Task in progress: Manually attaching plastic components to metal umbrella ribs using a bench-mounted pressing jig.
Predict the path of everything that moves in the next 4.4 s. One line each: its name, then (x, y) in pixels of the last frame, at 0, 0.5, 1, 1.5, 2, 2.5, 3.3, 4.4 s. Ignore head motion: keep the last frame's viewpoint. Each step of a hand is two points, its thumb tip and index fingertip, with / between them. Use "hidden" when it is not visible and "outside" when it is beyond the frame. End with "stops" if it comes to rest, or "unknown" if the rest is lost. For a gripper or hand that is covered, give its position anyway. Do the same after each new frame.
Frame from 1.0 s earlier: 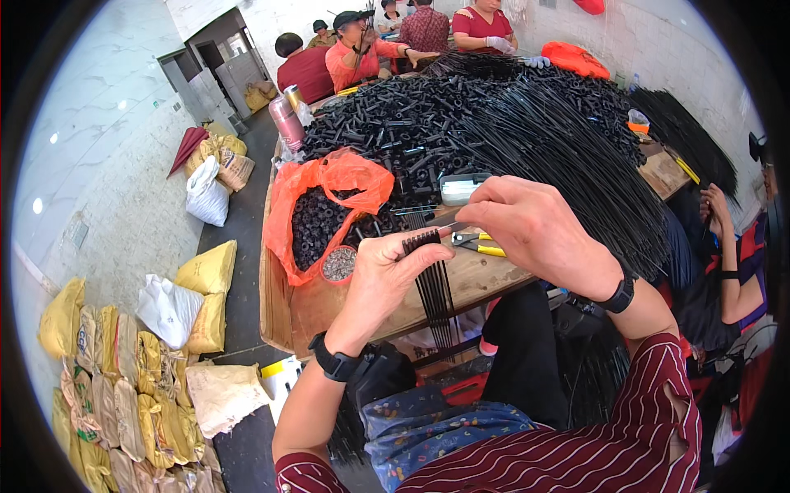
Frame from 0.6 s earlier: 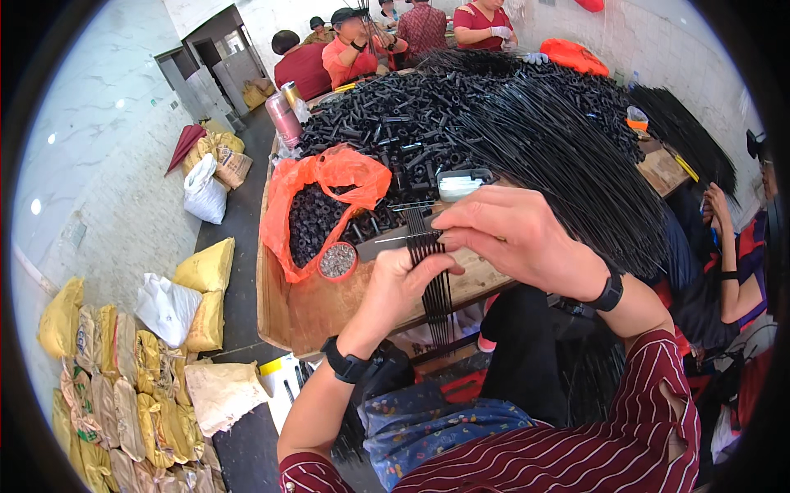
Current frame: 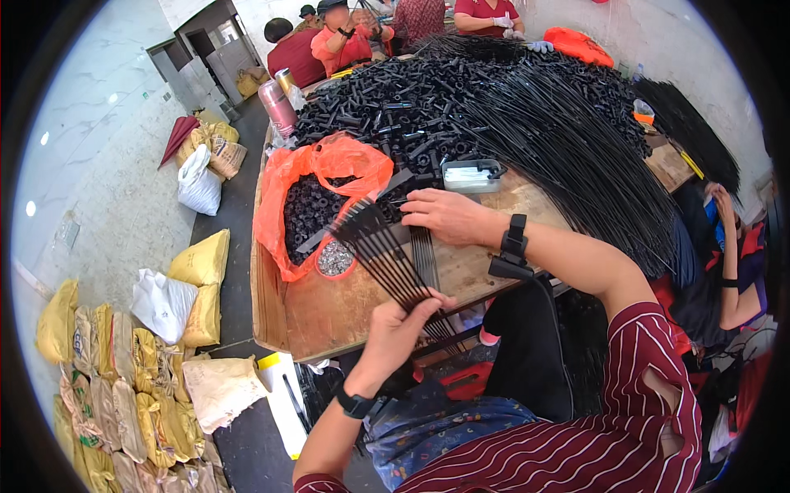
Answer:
bundle of black umbrella ribs: (410, 281) (313, 232) (415, 351) (458, 368) (478, 214) (462, 242) (423, 307) (463, 311)
left hand: (431, 298)/(444, 299) (210, 167)/(236, 165) (391, 314)/(355, 283) (450, 375)/(426, 386) (499, 214)/(475, 252) (468, 228)/(477, 236) (341, 261)/(385, 260) (465, 262)/(469, 252)
right hand: (430, 226)/(409, 219) (417, 266)/(413, 270) (458, 367)/(464, 373) (496, 359)/(492, 371) (562, 170)/(535, 183) (467, 204)/(447, 201) (402, 288)/(399, 292) (457, 256)/(435, 271)

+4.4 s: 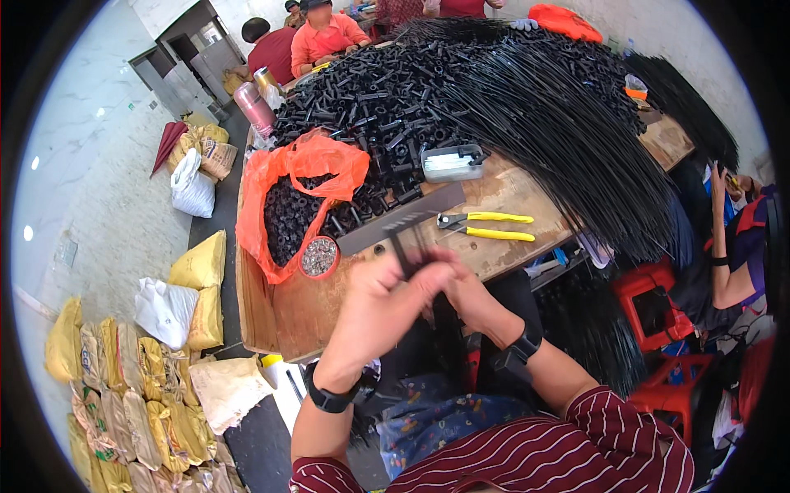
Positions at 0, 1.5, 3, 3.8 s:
bundle of black umbrella ribs: (442, 308) (477, 305) (456, 316) (455, 319)
black plastic tubular runner: hidden (360, 171) (369, 248) (366, 252)
small black plastic ring: (379, 250) (379, 250) (393, 266) (395, 267)
left hand: (436, 261)/(441, 248) (369, 176)/(366, 182) (396, 251)/(387, 245) (391, 255)/(392, 246)
right hand: (436, 250)/(415, 266) (451, 260)/(440, 266) (416, 277)/(409, 282) (417, 281)/(409, 281)

